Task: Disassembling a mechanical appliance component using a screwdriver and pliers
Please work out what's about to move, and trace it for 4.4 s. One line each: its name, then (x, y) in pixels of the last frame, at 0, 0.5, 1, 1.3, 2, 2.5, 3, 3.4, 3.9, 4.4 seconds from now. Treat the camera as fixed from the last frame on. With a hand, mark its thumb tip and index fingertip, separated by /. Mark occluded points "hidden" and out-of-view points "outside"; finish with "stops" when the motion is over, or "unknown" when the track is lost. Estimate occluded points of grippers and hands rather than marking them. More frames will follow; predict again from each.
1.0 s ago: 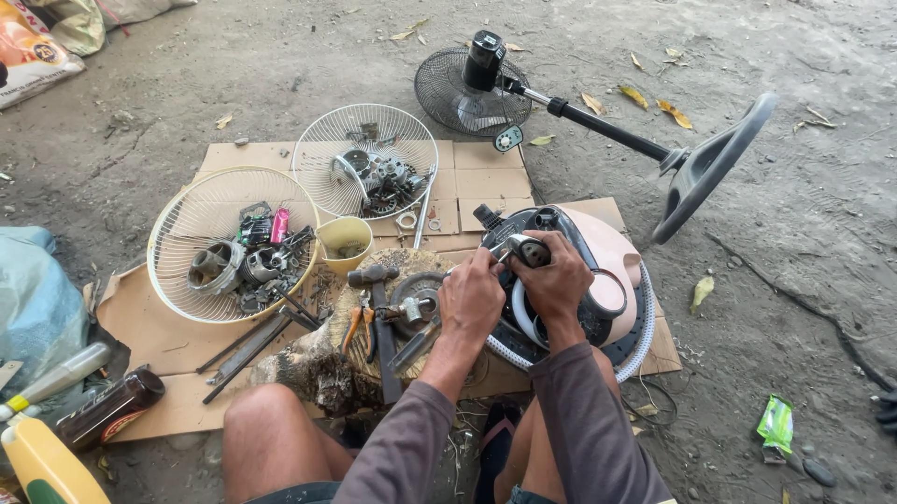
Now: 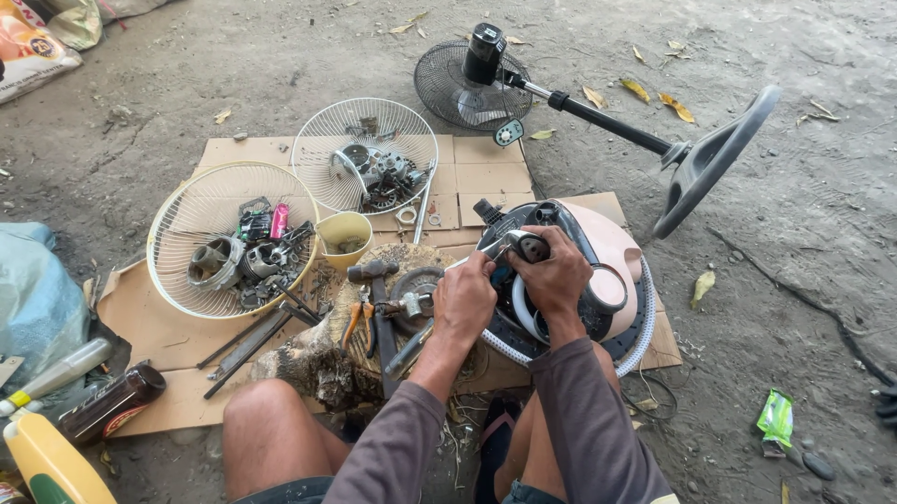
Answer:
black and white garment steamer head: (517, 246) (515, 247) (518, 245) (517, 246) (508, 252) (491, 257) (479, 261) (480, 249) (448, 237) (456, 256)
left hand: (491, 262)/(492, 272) (495, 269)/(497, 257) (488, 266)/(504, 244) (503, 257)/(503, 246) (495, 261)/(489, 262) (443, 245)/(432, 255) (477, 294)/(458, 261) (487, 270)/(467, 265) (467, 255)/(442, 257) (476, 283)/(448, 232)
right hand: (506, 254)/(523, 233) (504, 254)/(521, 232) (502, 247)/(522, 230) (502, 248)/(522, 232) (494, 253)/(512, 236) (489, 254)/(509, 235) (475, 264)/(488, 243) (523, 245)/(535, 210) (428, 294)/(440, 263) (474, 272)/(447, 257)

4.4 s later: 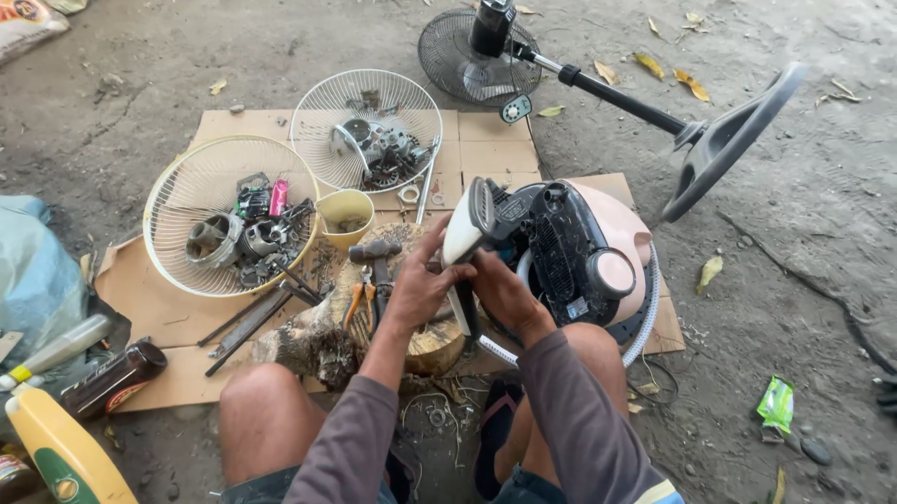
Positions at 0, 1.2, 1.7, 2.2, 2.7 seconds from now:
black and white garment steamer head: (464, 241) (439, 258) (447, 258) (469, 254) (508, 260)
thin metal screwdriver: hidden hidden (384, 288) (405, 287) hidden
left hand: (484, 269)/(455, 216) (443, 230)/(426, 233) (351, 266)/(371, 261) (339, 288)/(361, 277) (457, 318)/(465, 315)
right hand: (482, 258)/(454, 242) (432, 298)/(440, 271) (439, 311)/(449, 281) (452, 303)/(467, 280) (484, 273)/(484, 262)

